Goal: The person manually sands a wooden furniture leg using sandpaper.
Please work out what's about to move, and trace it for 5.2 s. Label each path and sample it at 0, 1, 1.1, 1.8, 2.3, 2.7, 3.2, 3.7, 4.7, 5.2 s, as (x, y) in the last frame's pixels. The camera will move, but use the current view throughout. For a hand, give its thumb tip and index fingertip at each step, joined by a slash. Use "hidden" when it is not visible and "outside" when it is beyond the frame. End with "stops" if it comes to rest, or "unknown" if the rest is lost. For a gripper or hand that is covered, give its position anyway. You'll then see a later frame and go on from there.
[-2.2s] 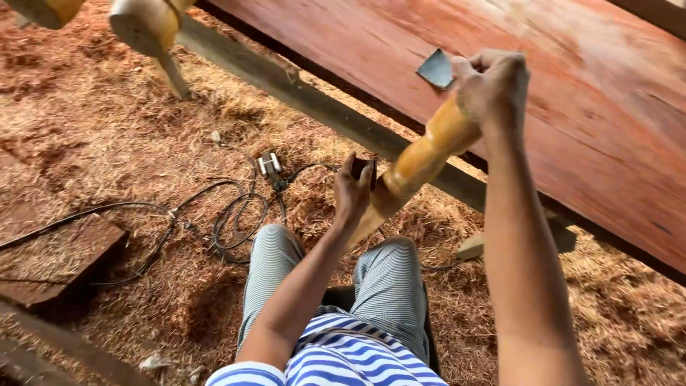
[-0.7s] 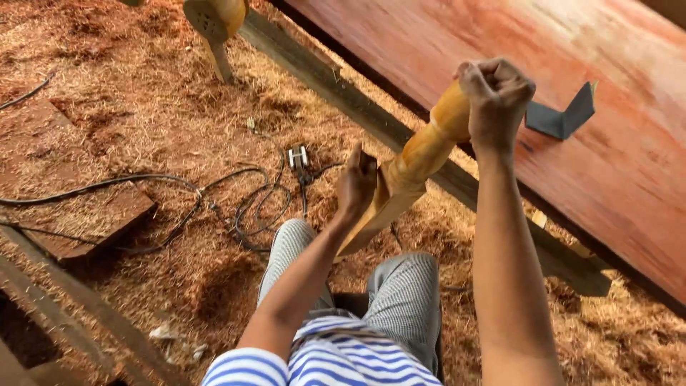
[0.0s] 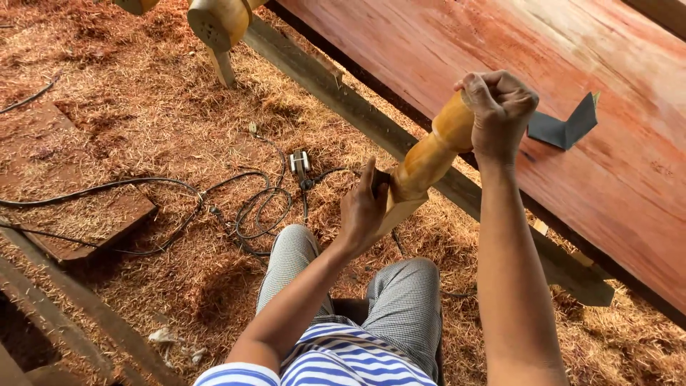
narrow folded sandpaper: (381, 180) (381, 175) (383, 162) (372, 183) (376, 184) (378, 183) (379, 178) (375, 180) (378, 168) (381, 168)
left hand: (384, 186)/(370, 160) (384, 177)/(373, 150) (385, 164)/(377, 138) (377, 190)/(365, 162) (379, 188)/(365, 161) (382, 186)/(369, 160) (383, 181)/(371, 154) (380, 183)/(367, 158) (381, 169)/(374, 147) (383, 168)/(376, 149)

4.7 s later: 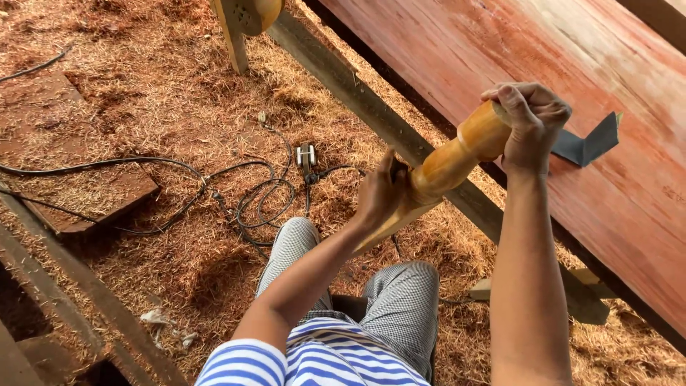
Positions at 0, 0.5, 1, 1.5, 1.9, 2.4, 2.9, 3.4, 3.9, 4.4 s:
turned wooden furniture leg: (434, 178) (436, 179) (446, 200) (448, 212) (430, 196) (426, 189) (404, 185) (414, 192) (425, 180) (425, 183)
narrow folded sandpaper: (398, 168) (399, 169) (371, 165) (448, 68) (444, 57) stops
left hand: (400, 170)/(395, 147) (402, 169)/(395, 150) (377, 161)/(376, 149) (464, 64)/(456, 31) (413, 231)/(399, 192) (419, 216)/(401, 172) (400, 212)/(391, 171) (410, 218)/(401, 175) (421, 206)/(411, 168) (421, 210)/(409, 167)
right hand: (506, 85)/(500, 99) (503, 90)/(497, 102) (546, 128)/(534, 137) (531, 139)/(516, 149) (515, 102)/(500, 116) (502, 93)/(490, 106) (413, 154)/(435, 134) (415, 193)/(442, 168) (589, 159)/(634, 152) (511, 124)/(518, 105)

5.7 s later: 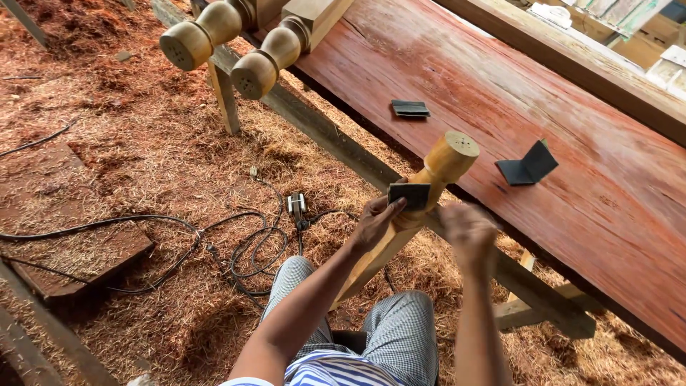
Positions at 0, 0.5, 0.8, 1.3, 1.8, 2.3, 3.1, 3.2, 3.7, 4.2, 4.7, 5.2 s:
turned wooden furniture leg: (408, 214) (418, 204) (428, 205) (432, 201) (434, 200) (431, 199) (431, 198) (431, 199) stops
square grey sandpaper piece: (408, 196) (401, 165) (444, 168) (446, 142) (451, 142) (453, 142) (447, 155) (468, 136) (469, 134) (463, 136) (458, 145) (455, 152)
left hand: (402, 202)/(413, 201) (397, 176)/(403, 155) (453, 192)/(443, 155) (466, 164)/(449, 123) (465, 164)/(454, 126) (457, 155)/(446, 119) (450, 165)/(444, 136) (466, 147)/(460, 113) (465, 145)/(462, 113) (465, 154)/(462, 122) (465, 166)/(463, 135) (466, 171)/(465, 144)
right hand: (453, 203)/(452, 211) (462, 132)/(453, 131) (476, 143)/(455, 137) (478, 145)/(447, 137) (478, 145)/(448, 139) (475, 145)/(451, 135) (481, 141)/(456, 125) (480, 143)/(456, 127) (478, 142)/(456, 126) (479, 144)/(458, 129) (479, 144)/(456, 130) (482, 142)/(450, 131)

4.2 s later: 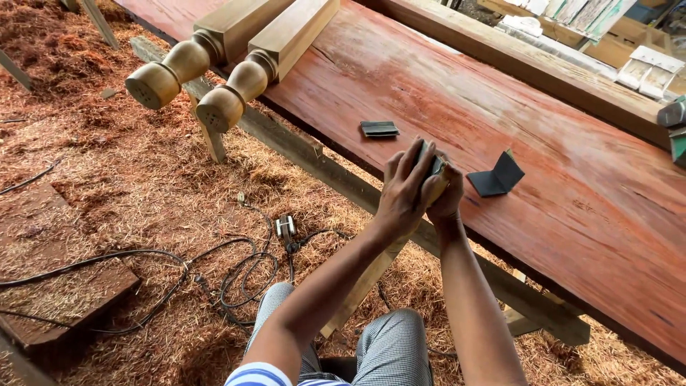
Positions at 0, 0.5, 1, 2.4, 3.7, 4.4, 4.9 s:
square grey sandpaper piece: (429, 162) (425, 170) (425, 177) (419, 193) (398, 242) (409, 233) (403, 238)
left hand: (433, 180)/(427, 147) (435, 191)/(429, 161) (438, 195)/(433, 169) (432, 206)/(436, 190) (411, 261)/(413, 244) (421, 250)/(417, 229) (417, 257)/(420, 245)
right hand: (452, 164)/(431, 150) (451, 164)/(429, 151) (456, 162)/(423, 152) (455, 157)/(422, 160) (464, 163)/(426, 165) stops

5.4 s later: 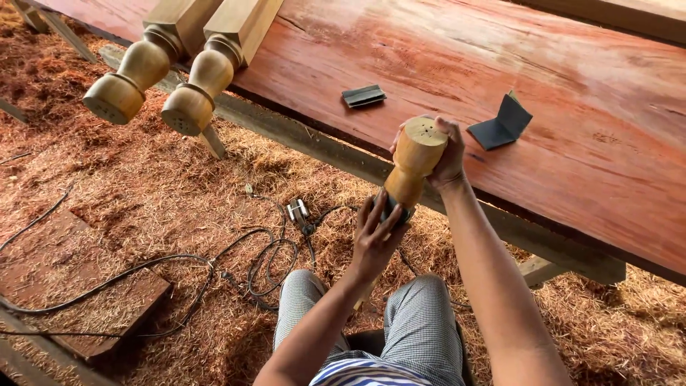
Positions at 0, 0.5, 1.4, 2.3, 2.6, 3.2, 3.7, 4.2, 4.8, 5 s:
turned wooden furniture leg: (399, 199) (399, 198) (403, 193) (416, 213) (420, 209) (419, 211) (419, 212) (425, 204) (424, 209) (427, 202)
square grey sandpaper piece: (393, 208) (393, 207) (404, 196) (412, 221) (429, 198) (412, 219) (408, 223) (426, 203) (414, 219) (432, 196)
left hand: (411, 222)/(405, 205) (410, 221)/(407, 206) (421, 214)/(412, 190) (432, 242)/(425, 217) (446, 221)/(440, 196) (428, 239)/(424, 215) (423, 242)/(422, 220) (437, 222)/(444, 214) (433, 238)/(437, 229) (446, 220)/(442, 197)
right hand: (442, 117)/(404, 126) (442, 116)/(405, 126) (411, 112)/(420, 112) (445, 143)/(443, 139) (450, 140)/(445, 137) (454, 141)/(448, 136) (453, 140)/(446, 136) (455, 142)/(447, 137) (462, 144)/(450, 134) (483, 140)/(447, 136)

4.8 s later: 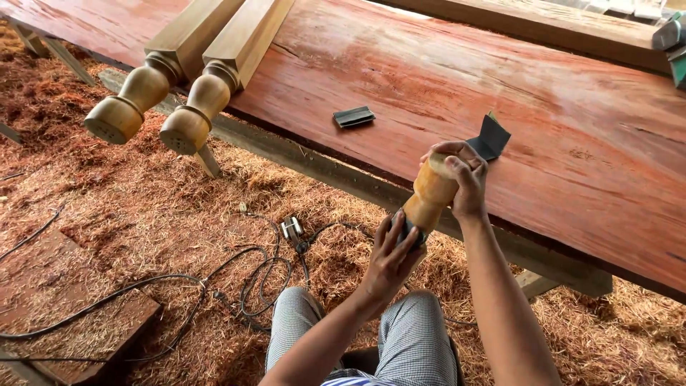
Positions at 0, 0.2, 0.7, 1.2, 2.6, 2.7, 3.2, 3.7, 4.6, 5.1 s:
square grey sandpaper piece: (407, 232) (423, 209) (421, 213) (416, 215) (412, 222) (404, 233) (401, 234) (403, 228) (394, 223) (403, 241)
left hand: (426, 250)/(430, 241) (438, 233)/(433, 210) (438, 234)/(435, 217) (434, 239)/(434, 224) (428, 241)/(427, 223) (422, 248)/(420, 230) (413, 248)/(410, 223) (417, 242)/(414, 222) (405, 236)/(400, 214) (416, 263)/(411, 237)
right hand: (450, 159)/(438, 150) (469, 155)/(435, 152) (470, 155)/(435, 153) (468, 155)/(434, 153) (468, 154)/(433, 151) (467, 156)/(430, 154) (454, 154)/(427, 154) (454, 153)/(426, 152) (454, 152)/(438, 145) (427, 186)/(452, 162)

